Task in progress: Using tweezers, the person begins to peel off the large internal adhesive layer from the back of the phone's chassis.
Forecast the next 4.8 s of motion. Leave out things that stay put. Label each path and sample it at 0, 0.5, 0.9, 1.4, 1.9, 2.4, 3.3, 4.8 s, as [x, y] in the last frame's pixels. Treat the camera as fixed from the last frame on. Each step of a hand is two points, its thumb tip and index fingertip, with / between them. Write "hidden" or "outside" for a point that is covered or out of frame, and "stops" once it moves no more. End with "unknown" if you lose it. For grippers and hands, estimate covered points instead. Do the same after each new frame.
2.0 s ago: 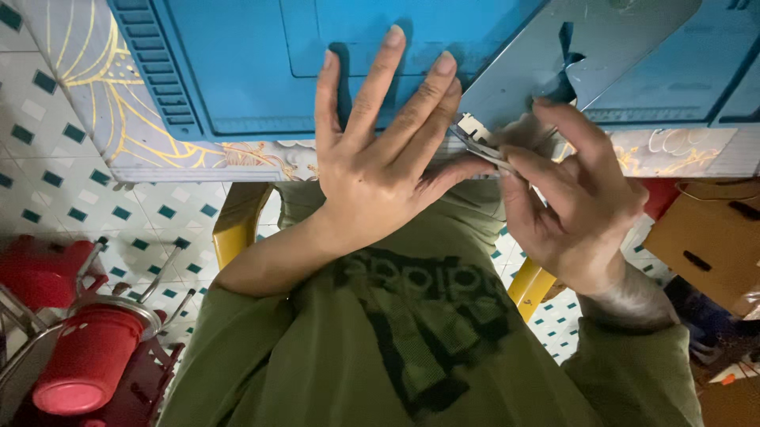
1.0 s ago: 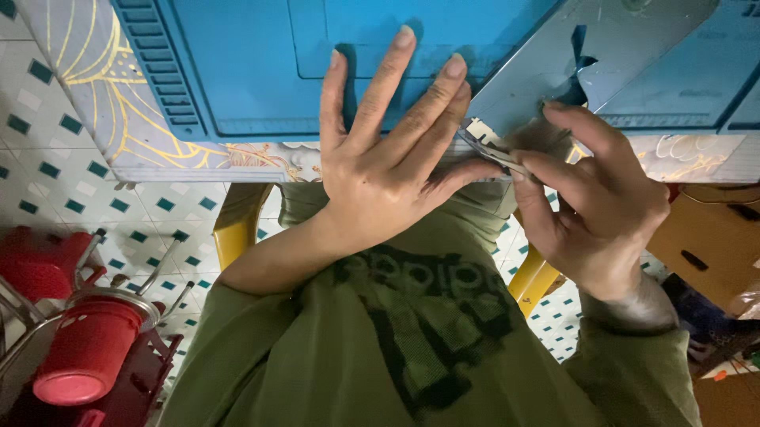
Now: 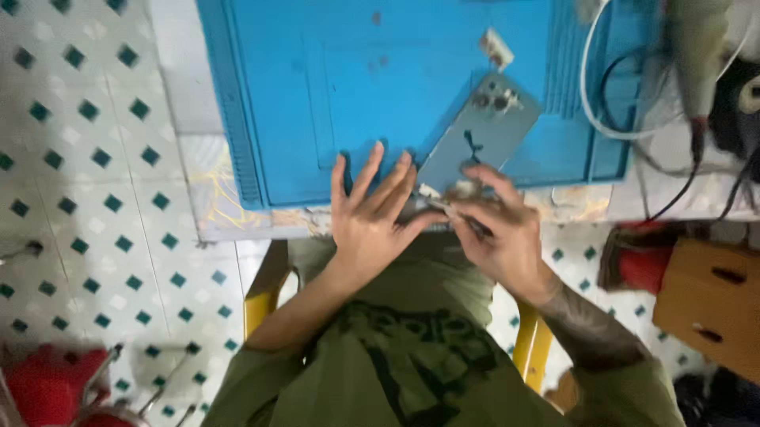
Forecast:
blue-grey smartphone: [477, 142] [478, 138] [474, 134] [479, 119] [473, 135] stops
silver metal tweezers: [444, 205] [446, 197] [445, 198] [447, 180] [444, 196] stops
right hand: [453, 206]/[449, 201] [453, 201]/[455, 192] [460, 204]/[457, 197] [461, 193]/[448, 191] [460, 196]/[460, 188] stops

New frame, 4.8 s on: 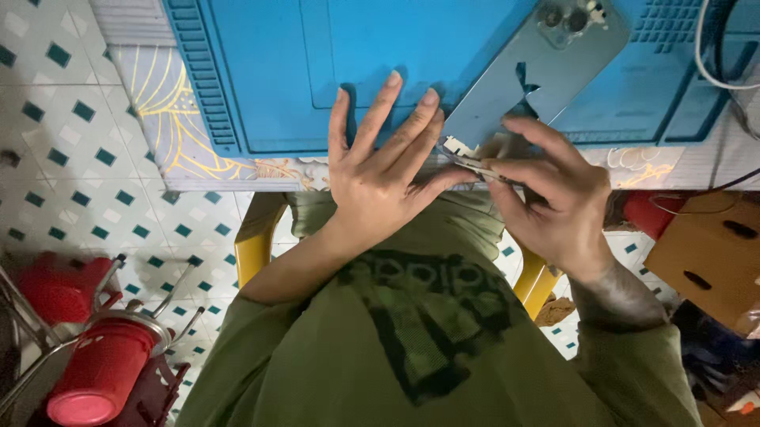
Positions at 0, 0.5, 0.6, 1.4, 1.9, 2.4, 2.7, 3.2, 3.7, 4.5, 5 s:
blue-grey smartphone: [531, 83] [537, 72] [539, 80] [545, 78] [537, 71] [534, 70] [533, 69] [532, 65] [532, 66] [527, 72] [527, 72]
silver metal tweezers: [477, 168] [482, 163] [496, 179] [642, 70] outside stops
small razor blade: outside outside outside outside [507, 107] [470, 143] [465, 139] [466, 137] [462, 143] stops
left hand: [483, 175]/[446, 117] [483, 174]/[447, 113] [482, 179]/[449, 113] [502, 185]/[460, 138] [498, 177]/[458, 114] [485, 167]/[444, 104] [484, 163]/[445, 104] [488, 163]/[444, 103] [486, 163]/[446, 106] [483, 166]/[445, 108] [480, 166]/[446, 109]
right hand: [488, 171]/[493, 159] [489, 166]/[494, 157] [510, 155]/[511, 154] outside [511, 124]/[525, 89] [477, 153]/[480, 132] [470, 146]/[473, 131] [474, 139]/[474, 126] [467, 143]/[468, 131] [463, 139]/[466, 134] [468, 146]/[472, 137]

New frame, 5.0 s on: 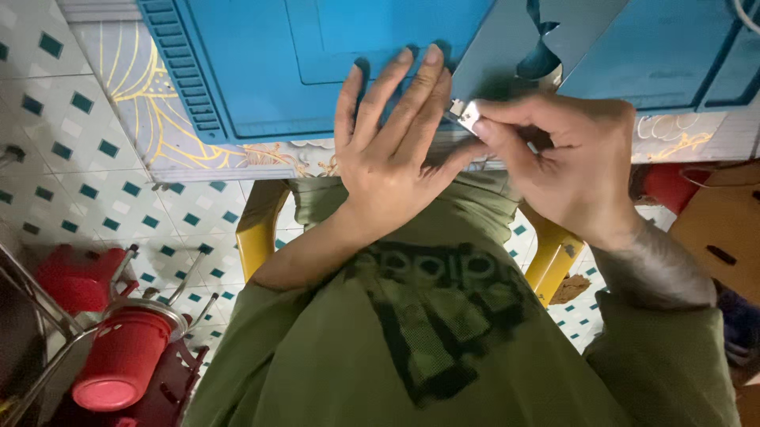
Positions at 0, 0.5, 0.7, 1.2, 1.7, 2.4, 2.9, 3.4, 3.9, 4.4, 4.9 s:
blue-grey smartphone: [546, 26] [551, 25] [550, 24] [542, 23] [535, 28] [501, 48] [532, 43] [556, 19] [551, 14] [554, 17] [553, 26]
left hand: [491, 141]/[452, 77] [482, 136]/[453, 77] [471, 127]/[451, 76] [463, 118]/[447, 72] [467, 113]/[449, 69] [468, 121]/[450, 69] [465, 124]/[451, 74] [464, 125]/[450, 73] [461, 124]/[444, 80] [462, 129]/[446, 81] [461, 136]/[448, 79]
right hand: [477, 119]/[481, 108] [482, 117]/[482, 103] [482, 121]/[490, 103] [492, 105]/[481, 102] [488, 97]/[475, 99] [462, 88]/[470, 103] [466, 102]/[493, 137] [471, 110]/[484, 104] [472, 93]/[479, 106] [462, 96]/[470, 101] [470, 107]/[465, 99]

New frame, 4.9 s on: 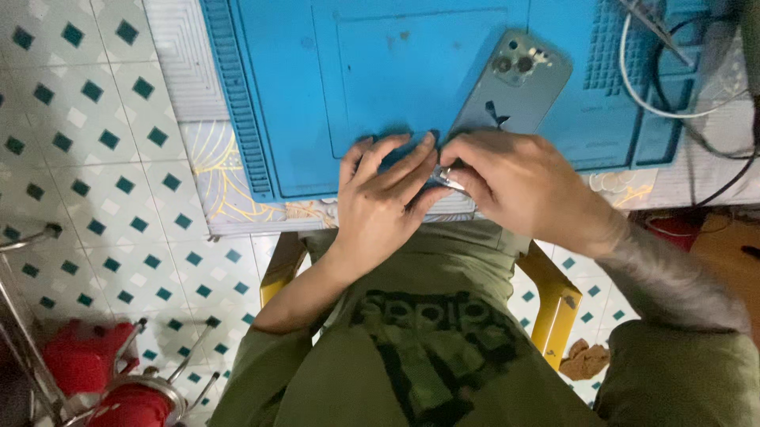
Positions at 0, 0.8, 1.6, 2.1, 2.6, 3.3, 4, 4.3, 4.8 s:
blue-grey smartphone: [501, 114] [505, 109] [499, 112] [498, 112] [496, 121] [492, 125] [468, 132] [467, 130] [460, 132]
left hand: [449, 186]/[436, 149] [453, 183]/[438, 148] [455, 181]/[437, 148] [452, 180]/[437, 147] [457, 181]/[438, 147] [439, 179]/[439, 151] [431, 177]/[438, 151] stops
right hand: [454, 167]/[450, 162] [449, 168]/[449, 164] [446, 158]/[450, 158] [442, 167]/[449, 164] [443, 168]/[461, 175] [458, 173]/[455, 176] [457, 181]/[449, 162] [458, 185]/[451, 167] [467, 168]/[448, 163]

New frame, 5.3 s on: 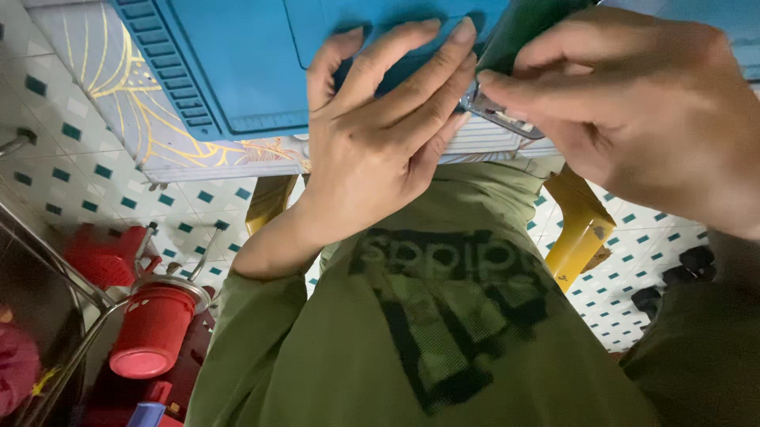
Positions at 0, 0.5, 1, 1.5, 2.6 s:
blue-grey smartphone: [528, 19] [522, 22] [579, 28] [624, 6] [618, 4]
small razor blade: [482, 97] [478, 99] [483, 104] [585, 18] [585, 13]
left hand: [465, 103]/[475, 56] [459, 104]/[473, 63] [461, 105]/[475, 60] [464, 135]/[489, 111] [485, 108]/[472, 120]
right hand: [517, 93]/[493, 83] [515, 82]/[495, 96] [506, 117]/[491, 102] [586, 58]/[595, 13] [594, 21]/outside

